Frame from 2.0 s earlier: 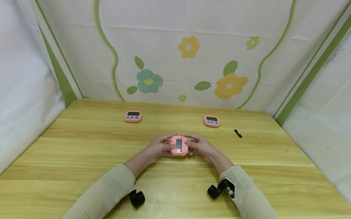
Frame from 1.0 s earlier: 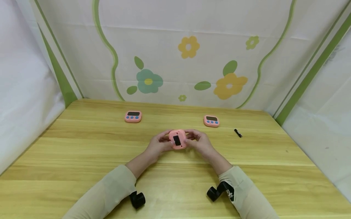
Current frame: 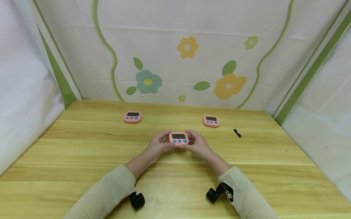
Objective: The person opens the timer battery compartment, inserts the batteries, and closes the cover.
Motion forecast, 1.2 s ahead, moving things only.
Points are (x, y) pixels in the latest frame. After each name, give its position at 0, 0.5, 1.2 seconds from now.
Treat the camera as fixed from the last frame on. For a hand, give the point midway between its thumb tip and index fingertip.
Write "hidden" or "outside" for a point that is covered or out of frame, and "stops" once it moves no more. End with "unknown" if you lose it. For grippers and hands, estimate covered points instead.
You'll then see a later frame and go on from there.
pink digital timer: (179, 139) (178, 140) (175, 128)
left hand: (173, 139) (174, 141) (171, 129)
right hand: (182, 139) (182, 140) (190, 137)

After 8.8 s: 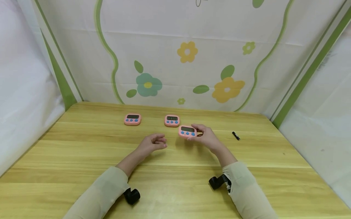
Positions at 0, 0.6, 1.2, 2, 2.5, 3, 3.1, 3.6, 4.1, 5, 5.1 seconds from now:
pink digital timer: (188, 131) (177, 141) (174, 142) (174, 142) (174, 144) (174, 145) (174, 146) (175, 148) (175, 149) (174, 146) (174, 146)
left hand: (165, 141) (169, 143) stops
right hand: (189, 132) (179, 142) (177, 143) (179, 138) (179, 138) (179, 140) (179, 141) (179, 143) (179, 145) (181, 142) (183, 141)

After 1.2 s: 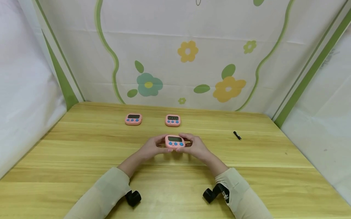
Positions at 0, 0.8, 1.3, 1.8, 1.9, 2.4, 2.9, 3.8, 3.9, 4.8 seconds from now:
pink digital timer: (175, 142) (175, 142) (175, 143) (175, 145) (175, 146) (175, 148) (176, 149) (175, 146) stops
pink battery cover: hidden (180, 142) (181, 144) (181, 145) (181, 146) (182, 148) (182, 149) (183, 146) (184, 145) (199, 131)
right hand: (177, 142) (180, 137) (180, 138) (179, 140) (179, 141) (179, 143) (179, 145) (182, 142) (183, 141) (204, 128)

